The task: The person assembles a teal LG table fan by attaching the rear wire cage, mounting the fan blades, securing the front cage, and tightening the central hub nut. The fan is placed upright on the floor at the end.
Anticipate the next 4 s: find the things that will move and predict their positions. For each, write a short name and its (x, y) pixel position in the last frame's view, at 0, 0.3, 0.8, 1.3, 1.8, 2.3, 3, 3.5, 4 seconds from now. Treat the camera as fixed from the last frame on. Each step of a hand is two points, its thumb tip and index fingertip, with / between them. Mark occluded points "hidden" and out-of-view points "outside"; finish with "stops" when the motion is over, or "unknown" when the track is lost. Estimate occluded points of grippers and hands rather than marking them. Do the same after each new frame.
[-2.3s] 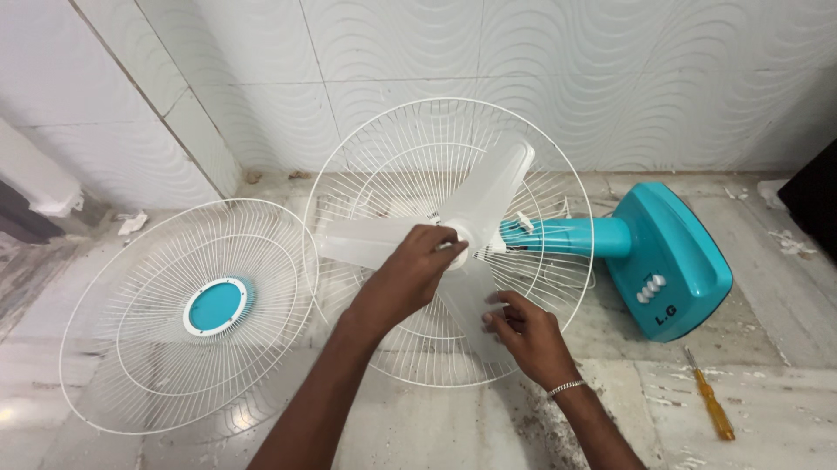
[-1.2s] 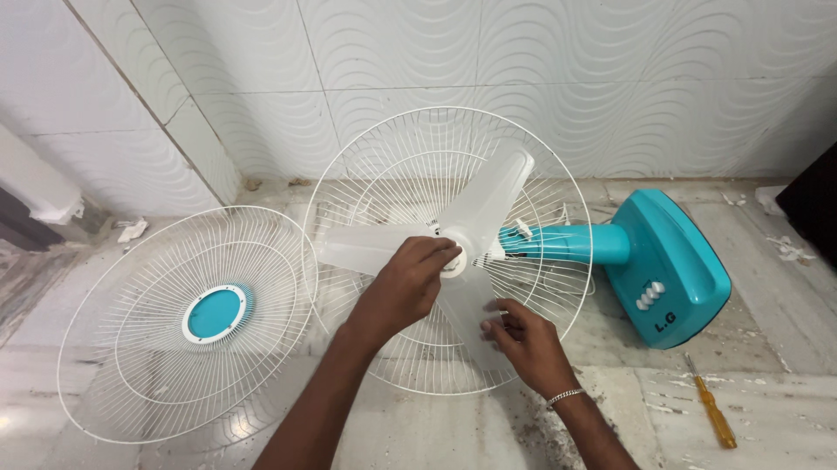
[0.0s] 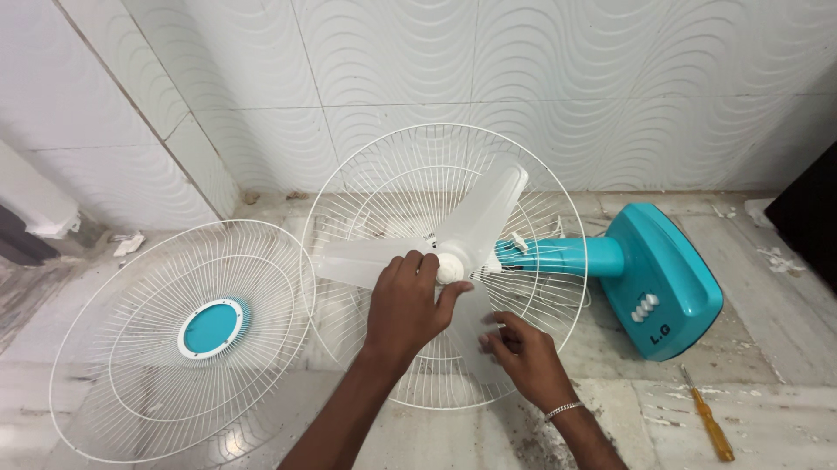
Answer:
left hand: (468, 286)/(434, 273) (435, 290)/(458, 256) (453, 283)/(442, 265) (461, 289)/(434, 257) (440, 286)/(447, 263) (452, 282)/(434, 262) (449, 275)/(439, 270) (409, 258)/(375, 247) (395, 255)/(387, 252)
right hand: (486, 339)/(485, 324) (484, 340)/(483, 325) (484, 340)/(482, 326) (479, 346)/(478, 330) (478, 345)/(476, 329) (474, 346)/(473, 332) (453, 355)/(457, 346) (475, 336)/(487, 327) (477, 301)/(505, 271)

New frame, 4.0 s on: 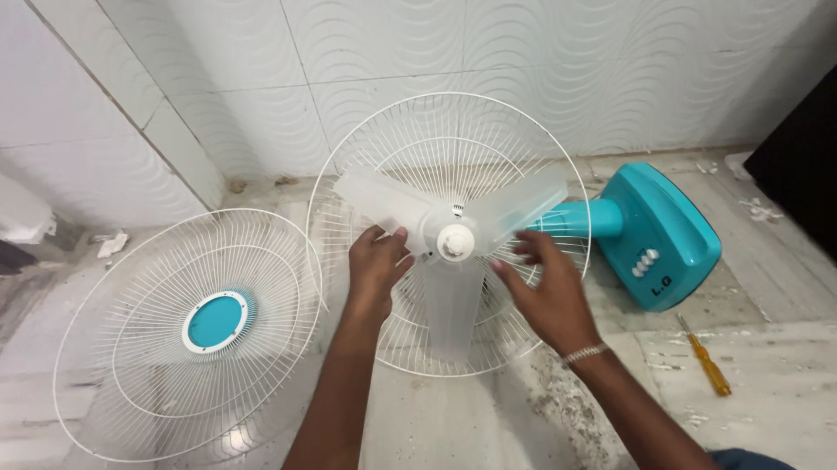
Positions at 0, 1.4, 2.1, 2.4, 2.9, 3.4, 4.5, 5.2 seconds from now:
left hand: (404, 229)/(393, 227) (391, 225)/(383, 218) (385, 218)/(375, 215) (389, 223)/(381, 216) (390, 225)/(386, 220) (389, 226)/(386, 218) (385, 216)/(366, 205) (400, 233)/(400, 219)
right hand: (493, 266)/(517, 236) (449, 247)/(460, 238) (459, 250)/(467, 223) (444, 251)/(464, 235) (456, 253)/(443, 244) (447, 247)/(465, 233) (451, 248)/(467, 242) (462, 254)/(441, 234)

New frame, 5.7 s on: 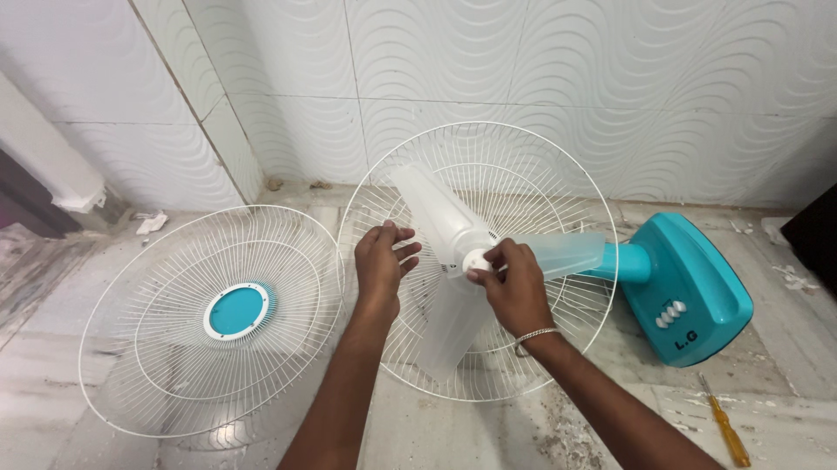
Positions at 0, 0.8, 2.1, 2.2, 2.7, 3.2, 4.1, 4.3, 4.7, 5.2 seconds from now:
left hand: (390, 223)/(405, 233) (395, 236)/(406, 221) (487, 278)/(493, 253) (484, 279)/(497, 254) (475, 283)/(498, 263) (485, 279)/(488, 256) (477, 286)/(499, 256) (480, 279)/(496, 252) (496, 277)/(487, 251) (484, 278)/(482, 251)
right hand: (472, 272)/(489, 259) (532, 303)/(534, 267) (543, 287)/(565, 228) (541, 286)/(563, 223) (521, 305)/(532, 241) (533, 294)/(559, 238) (540, 316)/(559, 256) (538, 320)/(557, 259) (535, 323)/(556, 261) (533, 325)/(555, 263)

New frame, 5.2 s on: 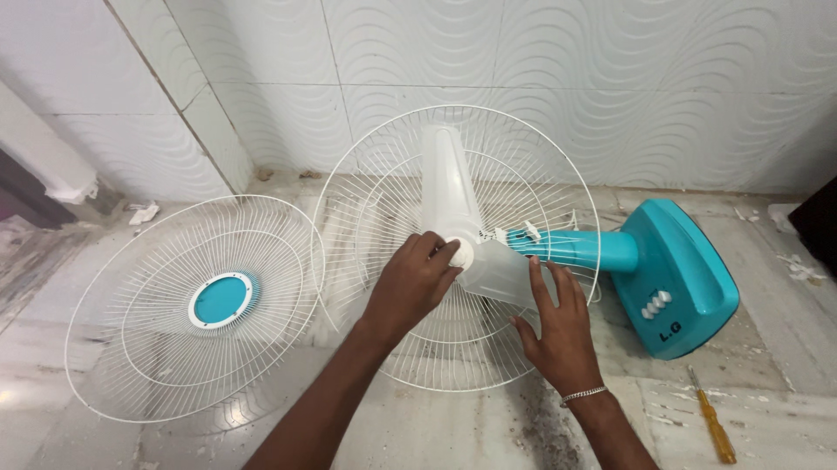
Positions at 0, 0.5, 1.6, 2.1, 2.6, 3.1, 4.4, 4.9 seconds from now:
right hand: (512, 320)/(533, 258) (518, 317)/(537, 261) (531, 306)/(540, 265) (527, 312)/(536, 293) (546, 293)/(552, 278) (538, 298)/(545, 282) (524, 305)/(531, 286) (523, 308)/(529, 289)

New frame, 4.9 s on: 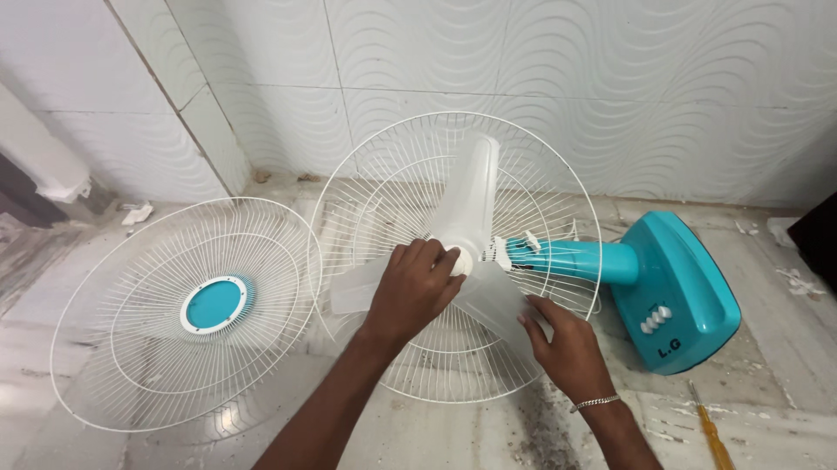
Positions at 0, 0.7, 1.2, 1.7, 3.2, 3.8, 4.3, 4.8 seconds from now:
translucent white fan blades: (459, 257) (461, 256) (460, 258) (456, 255) (453, 260) (454, 256) (460, 237) (459, 231)
white hub nut: (458, 262) (459, 261) (457, 262) (453, 259) (451, 257) (451, 257) (458, 230) (457, 222)
left hand: (460, 280)/(455, 252) (467, 278)/(454, 250) (464, 280)/(454, 253) (463, 277)/(448, 253) (349, 306)/(293, 267) (332, 311)/(293, 256) (319, 286)/(294, 236) (323, 266)/(321, 262)
right hand: (522, 319)/(527, 300) (513, 329)/(519, 315) (521, 321)/(526, 307) (495, 337)/(500, 332) (693, 325)/(762, 288) (671, 321)/(723, 269) (673, 321)/(723, 272) (677, 310)/(725, 263)

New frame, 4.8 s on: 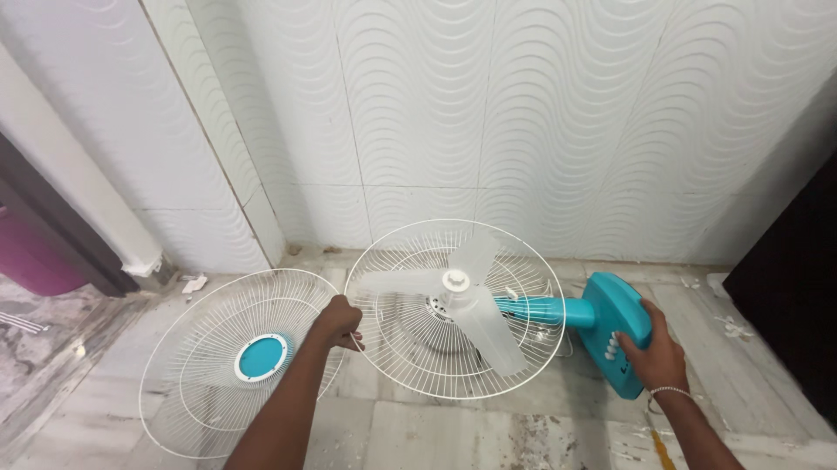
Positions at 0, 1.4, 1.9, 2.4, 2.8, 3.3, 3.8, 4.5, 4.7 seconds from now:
teal table fan with rear wire cage: (514, 308) (522, 318) (524, 321) (522, 320) (518, 324) (522, 323) (521, 325) (521, 319) (523, 316)
translucent white fan blades: (456, 286) (453, 282) (454, 284) (450, 282) (445, 286) (451, 286) (451, 290) (461, 276) (469, 264)
white hub nut: (455, 279) (450, 273) (452, 274) (448, 273) (442, 277) (449, 277) (448, 281) (460, 268) (471, 258)
left hand: (356, 316)/(353, 314) (359, 309)/(342, 297) (361, 306)/(348, 300) (350, 294)/(348, 300) (342, 299)/(331, 301) (350, 303)/(354, 308) (347, 298)/(355, 308) (348, 258)/(359, 271) (353, 230)/(363, 244)
right hand: (617, 337)/(645, 301) (616, 302)/(656, 267) (625, 321)/(650, 283) (619, 306)/(647, 285) (619, 292)/(635, 271) (611, 317)/(636, 275) (615, 307)/(650, 289) (621, 337)/(647, 336) (623, 351)/(647, 355)

